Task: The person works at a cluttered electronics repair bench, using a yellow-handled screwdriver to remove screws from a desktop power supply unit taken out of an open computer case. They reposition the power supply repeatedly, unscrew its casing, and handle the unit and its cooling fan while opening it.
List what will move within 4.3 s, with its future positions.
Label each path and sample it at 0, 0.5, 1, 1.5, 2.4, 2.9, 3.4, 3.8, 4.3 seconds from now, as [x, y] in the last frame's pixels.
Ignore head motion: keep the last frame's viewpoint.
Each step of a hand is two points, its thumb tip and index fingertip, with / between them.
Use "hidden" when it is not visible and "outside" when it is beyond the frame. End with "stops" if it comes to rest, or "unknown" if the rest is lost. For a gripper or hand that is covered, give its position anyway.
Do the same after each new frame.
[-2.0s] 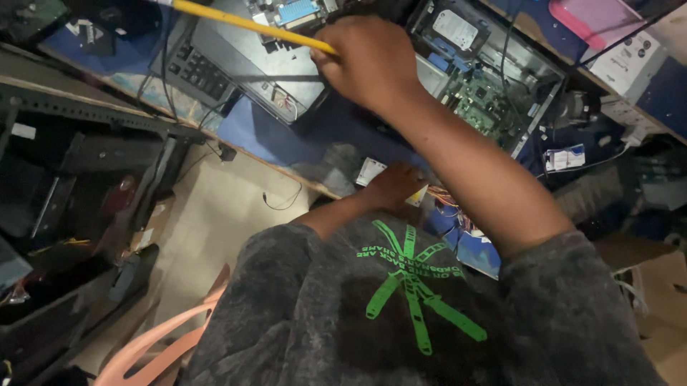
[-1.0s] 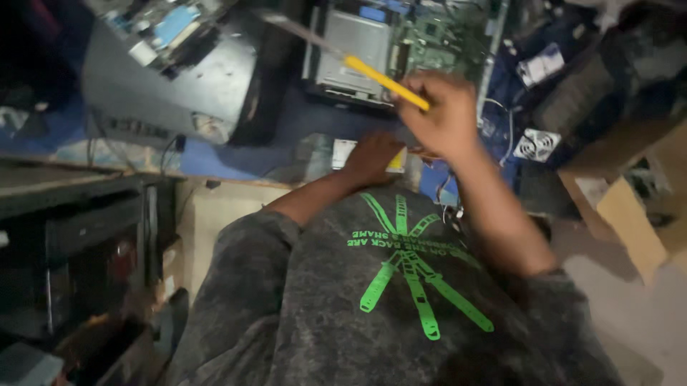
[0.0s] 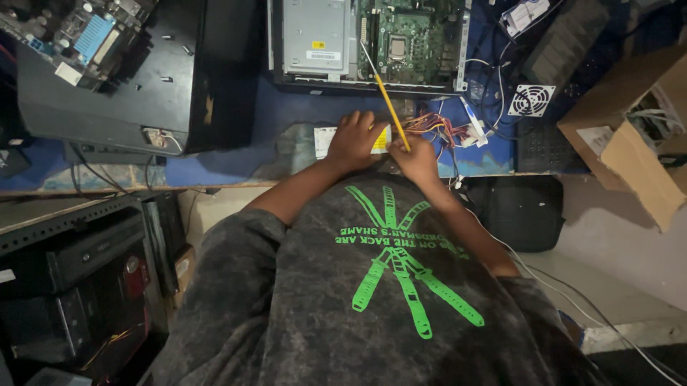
yellow-handled screwdriver: [392, 110] [396, 110] [404, 114] [465, 119] [503, 184] [476, 169] [471, 166] stops
right hand: [391, 147]/[395, 148] [391, 146]/[397, 147] [397, 147]/[397, 146] [464, 176]/[471, 140] [540, 207]/[558, 188] [496, 183]/[517, 170] [491, 179]/[509, 167] [491, 178]/[509, 165] [486, 177]/[506, 165]

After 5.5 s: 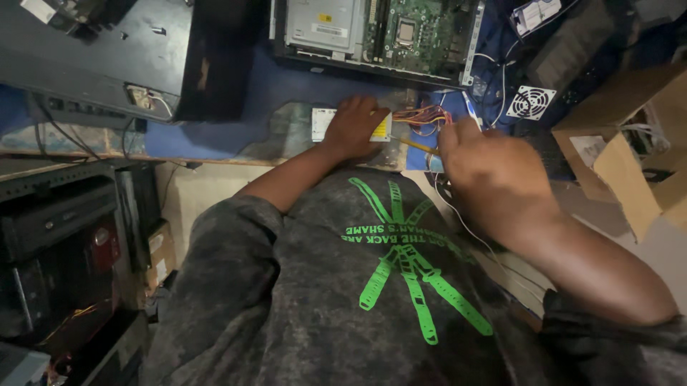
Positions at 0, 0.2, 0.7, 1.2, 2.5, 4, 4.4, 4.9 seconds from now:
right hand: [465, 166]/[459, 149] [465, 154]/[467, 151] [465, 156]/[475, 160] [449, 146]/[475, 153] [469, 174]/[470, 169] [457, 168]/[479, 180] [464, 167]/[467, 163] [455, 164]/[461, 168]

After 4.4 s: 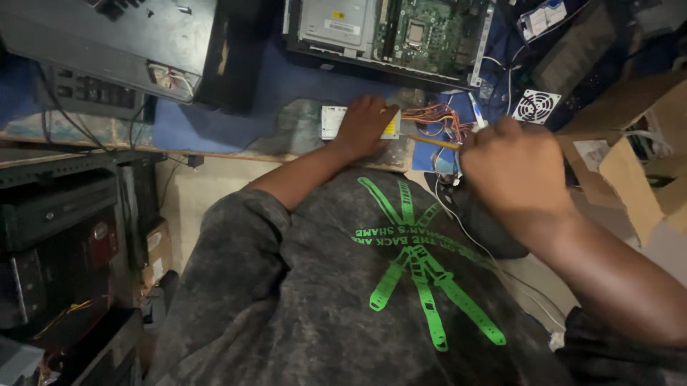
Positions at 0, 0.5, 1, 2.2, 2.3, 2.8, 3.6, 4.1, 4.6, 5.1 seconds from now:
yellow-handled screwdriver: [453, 146] [448, 147] [469, 140] [451, 147] [451, 150] [439, 159] [432, 164] [433, 163] [418, 159] [433, 155]
left hand: [389, 141]/[398, 108] [382, 145]/[394, 108] [277, 119]/[276, 113] [318, 103]/[315, 99] [320, 106]/[317, 95] [326, 118]/[331, 111] [324, 128]/[338, 120] [335, 125]/[343, 117] [326, 121]/[335, 104] [330, 144]/[318, 103]
right hand: [483, 158]/[485, 154] [473, 155]/[478, 160] [519, 168]/[530, 168] [507, 174]/[507, 171] [507, 177]/[506, 171] [496, 182]/[494, 177] [490, 186]/[489, 182] [489, 188]/[489, 180] [473, 183]/[473, 175] [481, 178]/[482, 177]

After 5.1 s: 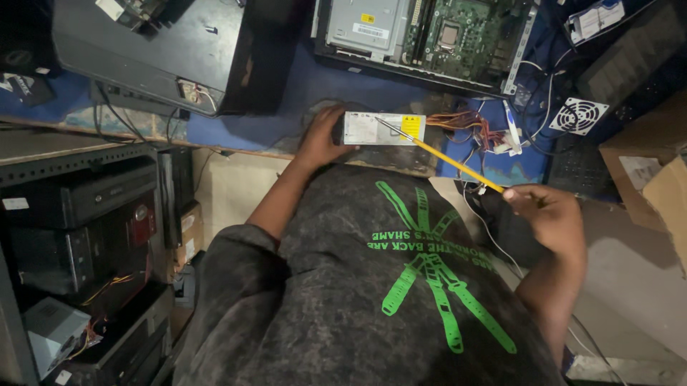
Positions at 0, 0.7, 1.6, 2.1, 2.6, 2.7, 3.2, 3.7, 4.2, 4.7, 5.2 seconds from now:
yellow-handled screwdriver: [459, 166] [437, 169] [458, 167] [458, 161] [455, 164] [452, 164] [440, 184] [423, 194] [420, 193] [408, 193] [362, 190]
left hand: [355, 148]/[346, 107] [353, 151]/[346, 108] [349, 170]/[352, 122] [340, 164]/[374, 127] [352, 156]/[374, 122] [349, 160]/[376, 125] [356, 159]/[376, 128] [351, 157]/[377, 120] [359, 155]/[376, 124] [353, 159]/[379, 132] [360, 158]/[381, 129]
right hand: [509, 195]/[510, 193] [487, 191]/[488, 190] [506, 196]/[507, 196] [508, 191]/[506, 192] [502, 194]/[502, 198] [500, 194]/[500, 197] [495, 209]/[494, 205] [468, 215]/[475, 209] [463, 216]/[472, 210] [439, 219]/[457, 208] [397, 216]/[396, 213]

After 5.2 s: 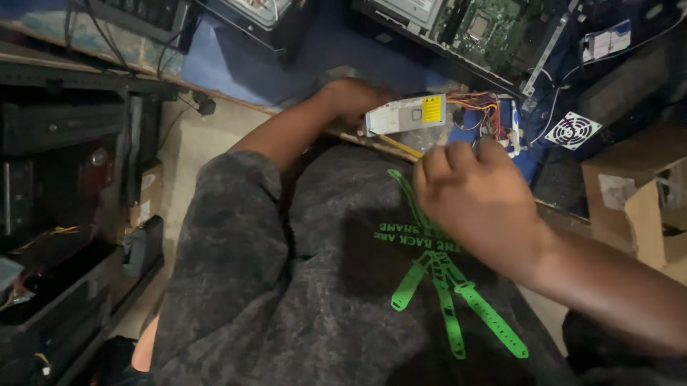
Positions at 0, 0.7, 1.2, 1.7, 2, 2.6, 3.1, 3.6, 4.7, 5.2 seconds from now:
yellow-handled screwdriver: [411, 151] [403, 141] [404, 140] [417, 139] [425, 139] [419, 144] [423, 129] [411, 106] [370, 86] [388, 82]
silver power supply unit with wires: [406, 115] [407, 113] [407, 111] [406, 111] [407, 111] [407, 108] [411, 101] [408, 88] [370, 66] [385, 67]
left hand: [373, 132]/[400, 105] [367, 130]/[400, 106] [361, 134]/[401, 105] [364, 150]/[367, 95] [376, 132]/[376, 97] [373, 130]/[374, 96] [378, 126]/[376, 90] [374, 110]/[375, 74] [349, 87]/[346, 47] [354, 90]/[350, 47]
right hand: [447, 184]/[446, 180] [431, 162]/[435, 160] [436, 157]/[445, 159] [454, 153]/[455, 155] [470, 154]/[465, 141] [455, 164]/[452, 153] [460, 144]/[461, 138] [439, 120]/[447, 110] [403, 88]/[406, 92] [416, 86]/[433, 85]

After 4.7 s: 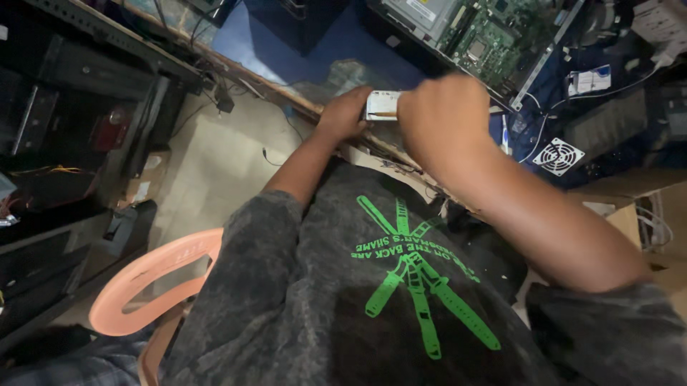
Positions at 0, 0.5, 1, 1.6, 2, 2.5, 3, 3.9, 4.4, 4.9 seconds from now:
yellow-handled screwdriver: [393, 114] [410, 112] [416, 117] [421, 116] [400, 114] [398, 113] [440, 123] [439, 164] [435, 159] [411, 141]
silver power supply unit with wires: [393, 105] [407, 108] [410, 109] [411, 108] [404, 107] [402, 105] [417, 108] [410, 118] stops
left hand: [370, 121]/[374, 86] [375, 125]/[377, 87] [378, 127]/[379, 93] [379, 124]/[379, 87] [376, 127]/[377, 87] [378, 122]/[383, 82] [385, 132]/[372, 85] [379, 138]/[371, 105] [377, 137]/[371, 106] [378, 130]/[386, 106]
right hand: [423, 119]/[426, 124] [436, 119]/[451, 120] [450, 130]/[457, 128] [434, 106]/[461, 118] [427, 120]/[431, 113] [428, 115]/[437, 113] [466, 132]/[481, 115] [468, 193]/[484, 182] [465, 190]/[478, 182] [437, 165]/[434, 158]

